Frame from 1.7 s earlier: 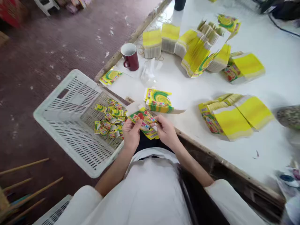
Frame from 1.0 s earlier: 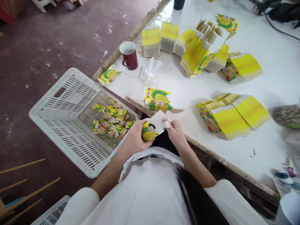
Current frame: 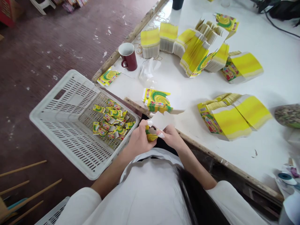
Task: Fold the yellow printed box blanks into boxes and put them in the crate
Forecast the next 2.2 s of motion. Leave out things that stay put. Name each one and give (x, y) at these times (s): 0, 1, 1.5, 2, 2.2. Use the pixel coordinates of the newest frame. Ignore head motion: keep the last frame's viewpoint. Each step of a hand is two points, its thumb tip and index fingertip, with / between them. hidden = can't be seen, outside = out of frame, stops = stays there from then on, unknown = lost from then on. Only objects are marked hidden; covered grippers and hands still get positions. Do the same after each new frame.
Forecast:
yellow printed box blank: (153, 131) (150, 126) (152, 122) (144, 125) (109, 123)
left hand: (154, 137)/(150, 122) (151, 134)/(140, 114) (144, 123)/(140, 117) (134, 123)/(131, 117) (100, 121)/(97, 120)
right hand: (154, 131)/(147, 122) (155, 132)/(155, 128) (157, 126)/(156, 114) (148, 131)/(159, 107) (162, 110)/(167, 99)

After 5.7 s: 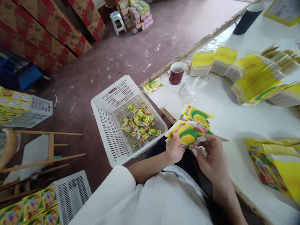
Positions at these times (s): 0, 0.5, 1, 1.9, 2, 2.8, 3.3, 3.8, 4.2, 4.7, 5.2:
yellow printed box blank: (185, 134) (185, 132) (177, 131) (187, 141) (186, 142) (196, 140) (199, 138) (195, 141) (189, 135) (192, 136) (145, 116)
left hand: (174, 130)/(196, 128) (182, 134)/(201, 133) (173, 123)/(181, 130) (184, 136)/(188, 115) (191, 155)/(190, 123) (197, 152)/(196, 130) (198, 151)/(194, 130) (194, 156)/(198, 132) (189, 142)/(191, 128) (192, 144)/(191, 127) (152, 124)/(142, 111)
right hand: (191, 146)/(197, 141) (186, 148)/(192, 148) (182, 148)/(186, 140) (209, 142)/(199, 141) (206, 142)/(196, 142) (211, 135)/(206, 138) (218, 146)/(197, 129) unknown

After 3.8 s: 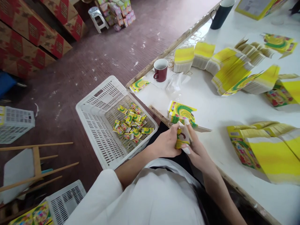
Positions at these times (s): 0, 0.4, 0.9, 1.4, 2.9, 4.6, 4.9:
yellow printed box blank: (182, 136) (177, 131) (179, 131) (132, 117) hidden hidden hidden
yellow printed box blank: (182, 112) (182, 112) (182, 112) (182, 112) (162, 125) (177, 133) (173, 129)
left hand: (182, 150)/(184, 127) (176, 138)/(176, 124) (178, 139)/(176, 123) (140, 124)/(128, 112) (160, 124)/(162, 122) unknown

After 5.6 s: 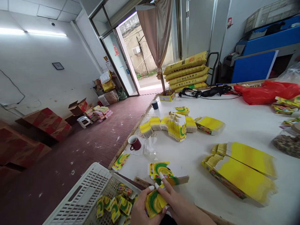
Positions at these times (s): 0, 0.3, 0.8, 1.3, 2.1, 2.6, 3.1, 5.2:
yellow printed box blank: (156, 201) (154, 190) (152, 194) (153, 197) (156, 196) (156, 194) (154, 194) (154, 205)
left hand: (163, 206)/(154, 189) (147, 196)/(142, 186) (146, 192)/(143, 185) (143, 195)/(143, 189) (149, 194)/(147, 187) (151, 194)/(148, 187) (147, 193)/(145, 186) unknown
right hand: (170, 211)/(155, 189) (166, 200)/(155, 187) (166, 202)/(156, 192) (164, 207)/(156, 199) (164, 198)/(161, 194) (161, 202)/(163, 195) unknown

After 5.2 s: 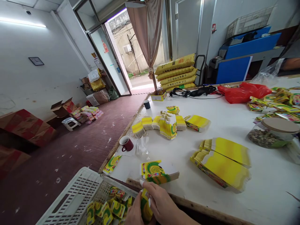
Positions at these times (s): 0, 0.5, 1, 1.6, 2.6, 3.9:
yellow printed box blank: (152, 169) (152, 169) (153, 170) (152, 168) (143, 187) (151, 195)
right hand: (149, 199)/(139, 185) (164, 176)/(155, 169) (164, 176)/(160, 170) (164, 175)/(161, 168) (157, 183)/(156, 186) (155, 177)/(149, 187)

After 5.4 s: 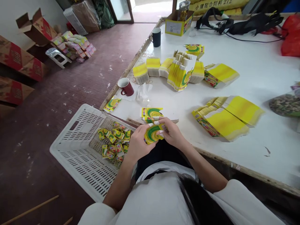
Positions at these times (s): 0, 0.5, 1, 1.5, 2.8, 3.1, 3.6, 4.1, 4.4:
yellow printed box blank: (154, 133) (156, 133) (115, 130) hidden hidden hidden hidden hidden hidden
yellow printed box blank: (152, 113) (152, 113) (152, 113) (149, 116) (146, 129) (151, 132) (154, 130) (153, 133) (150, 134)
left hand: (155, 139)/(152, 126) (159, 140)/(154, 126) (122, 138)/(106, 129) (147, 139)/(142, 126) (152, 138)/(141, 126) (155, 141)/(141, 125) (157, 142)/(146, 128) (158, 141)/(149, 126) (150, 141)/(147, 128)
right hand: (157, 130)/(157, 127) (157, 127)/(158, 123) (161, 120)/(162, 115) (157, 126)/(159, 120) (155, 138)/(147, 138) (157, 128)/(157, 128) (158, 129)/(148, 128) (155, 133)/(148, 120) (154, 136)/(148, 127)

